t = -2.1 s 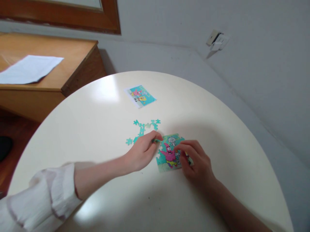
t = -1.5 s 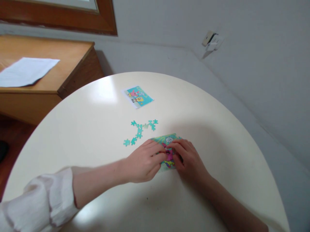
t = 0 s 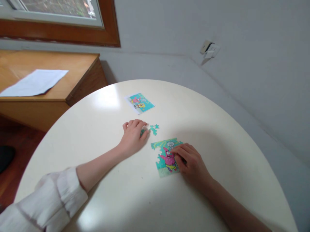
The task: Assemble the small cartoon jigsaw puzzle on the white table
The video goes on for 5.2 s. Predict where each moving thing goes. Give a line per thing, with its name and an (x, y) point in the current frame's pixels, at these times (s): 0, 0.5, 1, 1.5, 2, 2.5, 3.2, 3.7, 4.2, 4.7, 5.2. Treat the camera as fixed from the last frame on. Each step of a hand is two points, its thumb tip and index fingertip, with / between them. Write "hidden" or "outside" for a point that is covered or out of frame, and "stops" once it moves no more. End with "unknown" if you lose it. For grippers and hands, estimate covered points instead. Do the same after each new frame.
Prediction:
teal jigsaw piece: (142, 132) (142, 132) (142, 132) (142, 132) (140, 132) (140, 130) (139, 130) (145, 136) (153, 144) (158, 147) (159, 148)
left hand: (147, 131)/(149, 127) (150, 135)/(150, 135) (132, 121)/(136, 122) (142, 133)/(141, 131) stops

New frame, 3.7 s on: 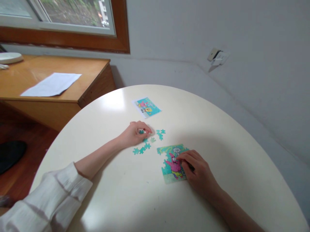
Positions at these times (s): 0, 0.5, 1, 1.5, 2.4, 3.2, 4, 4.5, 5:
partly assembled cartoon jigsaw puzzle: (178, 162) (178, 162) (178, 162) (178, 162) (178, 162) (178, 162) (178, 162) (180, 161) (185, 156)
green jigsaw piece: (160, 150) (160, 150) (160, 150) (160, 150) (160, 150) (160, 150) (160, 150) (162, 149) (168, 144)
teal jigsaw piece: (152, 140) (159, 148) (164, 151) (164, 153) (164, 154) hidden hidden hidden hidden
right hand: (183, 159)/(177, 161) (183, 159)/(177, 161) (183, 159)/(177, 161) (182, 158)/(176, 161) (183, 158)/(176, 161) (178, 162)/(171, 158) (170, 168)/(163, 153) (174, 162)/(171, 146) (179, 157)/(177, 143)

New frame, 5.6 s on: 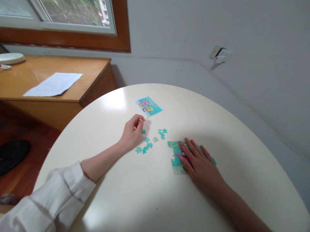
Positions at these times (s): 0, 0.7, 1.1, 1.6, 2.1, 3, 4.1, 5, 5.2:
left hand: (143, 122)/(145, 122) (144, 124)/(145, 126) (145, 123)/(146, 123) (144, 123)/(144, 122) (142, 123)/(141, 124) (148, 131)/(140, 131) (149, 132)/(141, 131) (152, 124)/(139, 131) (150, 121)/(139, 132)

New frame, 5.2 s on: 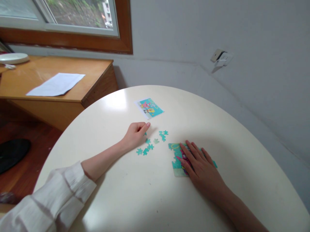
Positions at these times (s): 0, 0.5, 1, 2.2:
left hand: (151, 123)/(139, 134) (149, 120)/(141, 134) (147, 120)/(140, 131) (161, 144)/(158, 146)

